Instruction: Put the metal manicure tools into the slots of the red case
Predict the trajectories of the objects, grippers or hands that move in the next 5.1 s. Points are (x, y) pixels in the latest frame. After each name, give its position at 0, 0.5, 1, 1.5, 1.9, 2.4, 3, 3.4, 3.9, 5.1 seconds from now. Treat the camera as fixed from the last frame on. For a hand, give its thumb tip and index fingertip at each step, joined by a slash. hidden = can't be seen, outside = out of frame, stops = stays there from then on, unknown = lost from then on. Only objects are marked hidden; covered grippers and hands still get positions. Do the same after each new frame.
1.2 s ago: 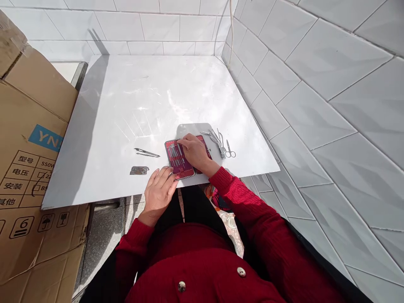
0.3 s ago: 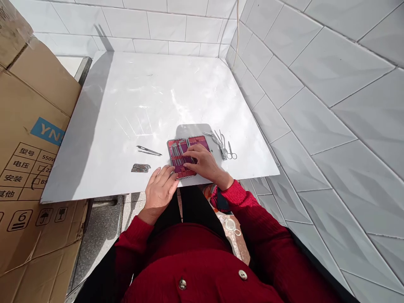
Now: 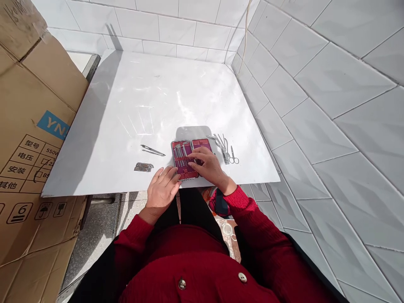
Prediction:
slim metal manicure pick: (153, 149) (153, 149) (148, 151) (148, 157) (150, 155) (150, 153) (162, 144) (186, 142) (185, 144) (182, 154)
right hand: (190, 162)/(186, 159) (169, 154)/(169, 159) (158, 153)/(156, 157) (158, 153)/(157, 158) (159, 155)/(158, 159) (157, 155)/(156, 159) (166, 149)/(165, 151) (188, 144)/(183, 135) (187, 143)/(182, 134) (180, 146)/(177, 147)

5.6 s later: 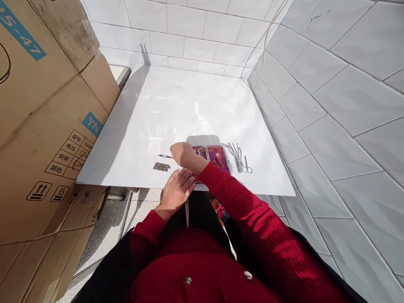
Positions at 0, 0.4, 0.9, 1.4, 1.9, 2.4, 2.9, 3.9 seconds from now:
flat metal manicure tool: (169, 157) (168, 158) (204, 148) (202, 147) (202, 148) (202, 151) (201, 154) (204, 158)
right hand: (178, 155)/(174, 157) (177, 158)/(174, 160) (203, 150)/(204, 144) (205, 151)/(199, 134) (202, 148)/(200, 136) (209, 142)/(200, 140) (209, 148)/(199, 149) (201, 161)/(201, 153)

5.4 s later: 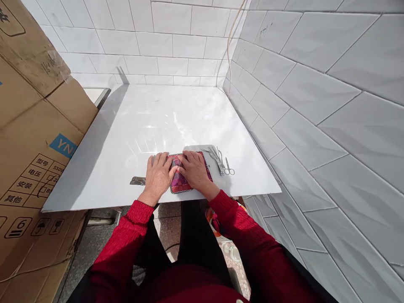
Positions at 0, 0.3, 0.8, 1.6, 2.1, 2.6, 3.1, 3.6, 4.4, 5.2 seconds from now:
silver nail clipper: (138, 183) (138, 183) (138, 183) (138, 183) (140, 186) (162, 181) (178, 189) (190, 184) (181, 190) hidden
left hand: (177, 166)/(174, 158) (177, 189)/(177, 179) (175, 195)/(177, 188) (179, 208)/(181, 196) (178, 208)/(180, 208) (169, 211)/(176, 201) (168, 200)/(176, 191) (173, 202)/(179, 193) (173, 200)/(177, 189) (174, 200)/(180, 193)
right hand: (177, 166)/(178, 158) (185, 180)/(181, 165) (183, 177)/(180, 167) (163, 180)/(160, 181) (142, 184)/(143, 186) (166, 183)/(165, 185) (183, 184)/(182, 185) (198, 185)/(195, 185) (187, 188)/(186, 191) (158, 181)/(158, 183)

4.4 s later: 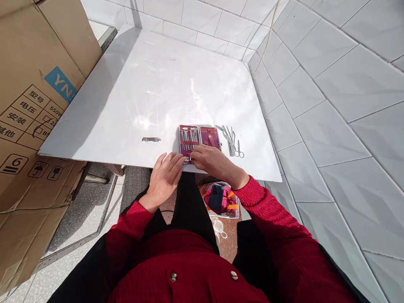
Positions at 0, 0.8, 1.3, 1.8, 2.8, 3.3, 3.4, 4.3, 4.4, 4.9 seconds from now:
silver nail clipper: (151, 139) (151, 139) (148, 140) (165, 139) (191, 154) (187, 155) (187, 155) (189, 151) stops
left hand: (180, 168)/(187, 158) (181, 168)/(187, 162) (181, 169)/(187, 167) (181, 170)/(189, 159) (181, 169)/(190, 158) (181, 169)/(189, 160) (180, 168)/(188, 159) (183, 166)/(187, 156) (183, 165)/(186, 155) (186, 126)/(186, 124)
right hand: (194, 159)/(192, 163) (167, 146)/(166, 148) (153, 140)/(154, 142) (172, 142)/(169, 139) (200, 154)/(198, 155) (189, 154)/(190, 160) (188, 156)/(187, 159) (198, 151)/(194, 146) (212, 147)/(207, 144) (238, 131)/(235, 136)

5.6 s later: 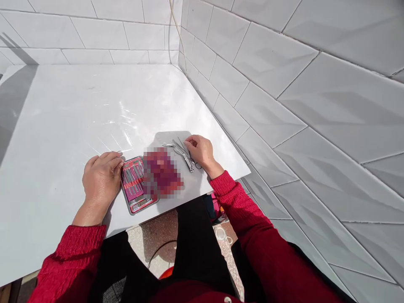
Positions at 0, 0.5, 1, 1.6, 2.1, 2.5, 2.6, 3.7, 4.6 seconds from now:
metal tweezers: (182, 147) (182, 147) (182, 147) (180, 147) (181, 149) (176, 147) (176, 146) (166, 160) (166, 161)
left hand: (120, 162)/(124, 165) (116, 161)/(124, 163) (117, 162)/(125, 164) (120, 162)/(126, 164) (119, 163)/(125, 165) (119, 163)/(126, 165) (119, 163)/(125, 166) (120, 164)/(127, 165) (148, 207)/(148, 196)
right hand: (187, 143)/(186, 145) (186, 145)/(187, 149) (187, 145)/(189, 149) (183, 149)/(183, 151) (184, 148)/(184, 154) (181, 147)/(179, 149) (180, 147)/(181, 149) (164, 161)/(158, 150) (165, 157)/(159, 151)

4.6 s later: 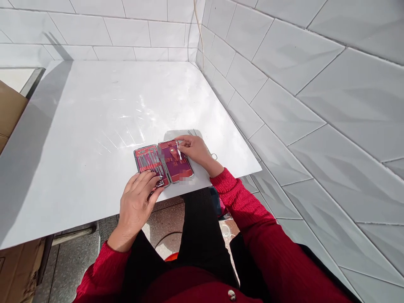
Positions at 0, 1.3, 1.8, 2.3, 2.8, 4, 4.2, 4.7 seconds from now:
thin metal manicure tool: hidden hidden (194, 137) (194, 138) (191, 137) (179, 146) stops
right hand: (179, 147)/(173, 141) (184, 151)/(178, 148) (202, 150)/(200, 152) (204, 143)/(200, 147) (194, 141)/(194, 143) (179, 151)/(172, 136) (179, 151)/(173, 139) (179, 150)/(174, 139)

